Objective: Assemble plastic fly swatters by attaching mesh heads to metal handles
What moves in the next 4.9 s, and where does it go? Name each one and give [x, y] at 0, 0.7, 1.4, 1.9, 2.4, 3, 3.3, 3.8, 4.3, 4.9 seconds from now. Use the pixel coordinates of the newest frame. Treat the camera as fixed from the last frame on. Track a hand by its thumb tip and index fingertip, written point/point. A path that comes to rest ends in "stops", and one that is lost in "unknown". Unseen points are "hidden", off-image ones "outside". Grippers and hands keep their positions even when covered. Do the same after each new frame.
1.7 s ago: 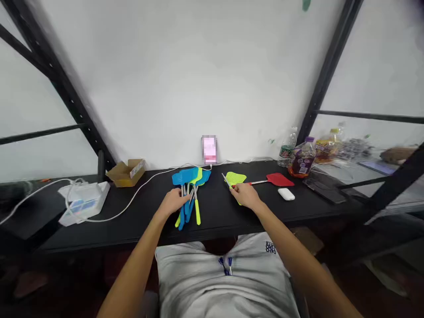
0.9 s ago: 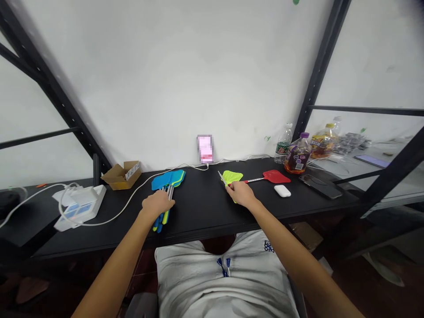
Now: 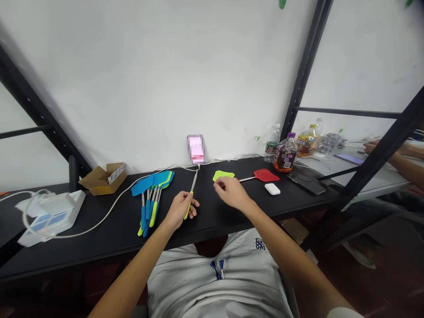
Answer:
green mesh swatter head: [223, 176] [223, 176] [214, 191] [211, 196] [203, 209] [228, 167] [226, 166] [223, 169] [220, 170] [225, 168]
metal swatter rod: [194, 181] [195, 186] [196, 189] [197, 190] [199, 192] [203, 190] stops
green handle grip: [188, 207] [185, 209] [183, 222] [183, 222] [184, 220] hidden hidden hidden hidden [195, 208]
red mesh swatter head: [266, 175] [255, 170] stops
left hand: [195, 191]/[193, 196] [195, 203]/[192, 204] [197, 202]/[193, 210] [196, 203]/[195, 209] [199, 206]/[195, 209] [200, 206]/[200, 211] stops
right hand: [217, 186]/[215, 188] [221, 189]/[230, 185] [213, 195]/[217, 183] [213, 207]/[216, 186] [207, 224]/[204, 200] [220, 172]/[219, 176] [217, 176]/[214, 179] [215, 176]/[214, 181] [211, 181]/[208, 187] [209, 181]/[211, 190]

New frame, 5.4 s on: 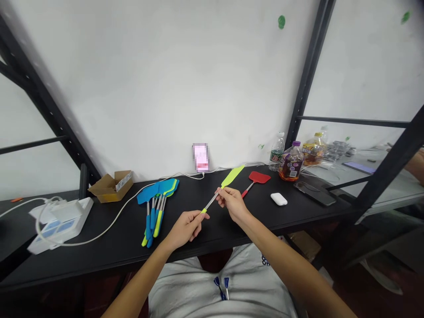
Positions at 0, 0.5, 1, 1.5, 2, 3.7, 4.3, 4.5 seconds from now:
green mesh swatter head: [233, 175] [255, 168] [234, 175] [224, 189] [218, 193] [210, 201] stops
metal swatter rod: [212, 200] [223, 189] [213, 209] [201, 226] [194, 237] [207, 214] [220, 200] [218, 197]
green handle grip: [200, 216] [186, 213] [191, 214] [174, 214] [174, 214] [174, 214] [177, 203] [176, 205]
left hand: [205, 214]/[209, 220] [195, 211]/[193, 217] [204, 204]/[202, 207] [215, 210]/[214, 208] [210, 210]/[209, 220] [214, 216]/[210, 220] [185, 208]/[187, 201] [182, 211]/[183, 204]
right hand: [217, 188]/[217, 195] [236, 177]/[234, 181] [223, 185]/[219, 193] [222, 187]/[222, 192] [217, 193]/[218, 195] [216, 191]/[223, 201] [226, 182]/[225, 191] [226, 182]/[224, 190]

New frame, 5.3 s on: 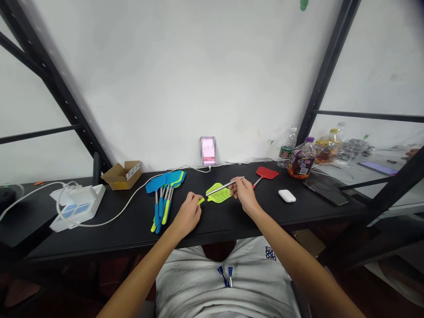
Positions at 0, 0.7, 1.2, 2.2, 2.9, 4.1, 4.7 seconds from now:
green mesh swatter head: [219, 193] [219, 193] [219, 193] [218, 195] [225, 215] [248, 188] [244, 184]
metal swatter rod: [225, 186] [223, 190] [215, 195] [204, 183] [207, 186] [219, 200] [217, 198]
left hand: [198, 204]/[204, 200] [205, 204]/[206, 207] [206, 204]/[208, 206] [198, 197]/[200, 193] [200, 199]/[200, 197] [209, 208]/[211, 208] [209, 205]/[209, 207]
right hand: [234, 177]/[232, 182] [232, 176]/[229, 184] [221, 186]/[220, 194] [213, 222]/[213, 201] [228, 212]/[224, 215] [245, 177]/[241, 174] [259, 161]/[250, 164]

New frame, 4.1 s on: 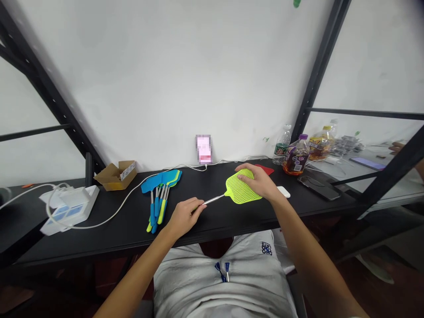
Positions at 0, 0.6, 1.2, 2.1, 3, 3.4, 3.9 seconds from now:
green mesh swatter head: [243, 186] [239, 182] [221, 168] [241, 164] [244, 167] stops
metal swatter rod: [215, 199] [212, 196] [203, 187] [228, 178] [253, 179] stops
green handle grip: [195, 209] [195, 208] [191, 202] [222, 187] [264, 192] stops
red mesh swatter head: [266, 170] [266, 170] [258, 170] [264, 163] [257, 132] [206, 148] [252, 167]
metal swatter rod: hidden hidden [253, 177] [270, 174] [258, 154] [211, 170] [227, 185]
red handle grip: hidden hidden [248, 197] [278, 183] [266, 167] [218, 188] [215, 197]
left hand: [204, 206]/[207, 207] [204, 204]/[205, 206] [197, 198]/[199, 196] [225, 187]/[225, 192] [257, 172]/[253, 183] [220, 182]/[217, 189] [216, 198]/[215, 202]
right hand: [239, 175]/[236, 172] [253, 159]/[245, 162] [245, 194]/[247, 191] [277, 186]/[274, 181] [263, 167]/[264, 181] [215, 194]/[218, 192] [223, 180]/[222, 194]

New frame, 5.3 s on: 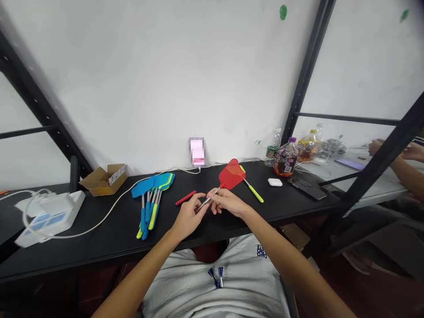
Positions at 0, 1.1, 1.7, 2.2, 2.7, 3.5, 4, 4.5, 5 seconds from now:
red mesh swatter head: [232, 175] [215, 185] [213, 187] [213, 185] [240, 173] [219, 186] [217, 186] [222, 181] [216, 184]
metal swatter rod: [207, 201] [192, 229] [193, 234] [190, 231] [182, 234] [184, 231] [188, 229] stops
left hand: [209, 205]/[208, 197] [209, 204]/[207, 211] [209, 205]/[206, 214] [207, 202]/[204, 214] [202, 205]/[198, 216] [200, 206]/[200, 215] [199, 206]/[202, 209] [202, 207]/[205, 209] [202, 207]/[206, 209]
right hand: [209, 194]/[209, 199] [211, 191]/[211, 204] [210, 191]/[210, 203] [211, 188]/[210, 201] [233, 173]/[230, 183] [222, 188]/[223, 193] [226, 188]/[228, 188] [213, 193]/[210, 194] [210, 195]/[211, 204]

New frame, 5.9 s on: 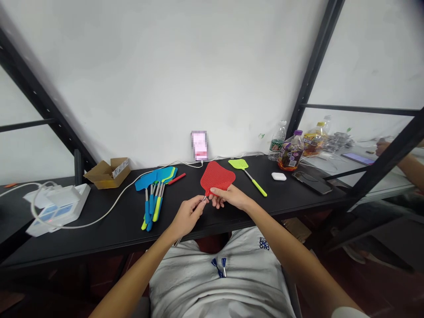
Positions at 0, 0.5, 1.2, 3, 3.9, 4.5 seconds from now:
red mesh swatter head: [217, 178] [217, 178] [227, 167] [264, 162] [261, 158] [246, 166]
metal swatter rod: [191, 220] [191, 221] [209, 195] [225, 180] [225, 182] [217, 185]
red handle grip: [177, 178] [177, 178] [177, 178] [202, 190] [207, 195] [203, 193]
left hand: [208, 202]/[210, 207] [208, 202]/[210, 208] [210, 206]/[210, 209] [207, 192]/[208, 194] [212, 196]/[213, 200] [210, 194]/[208, 200]
right hand: [212, 188]/[210, 198] [210, 191]/[211, 201] [222, 174]/[223, 183] [240, 167]/[233, 175] [238, 167]/[233, 176] [222, 175]/[219, 183]

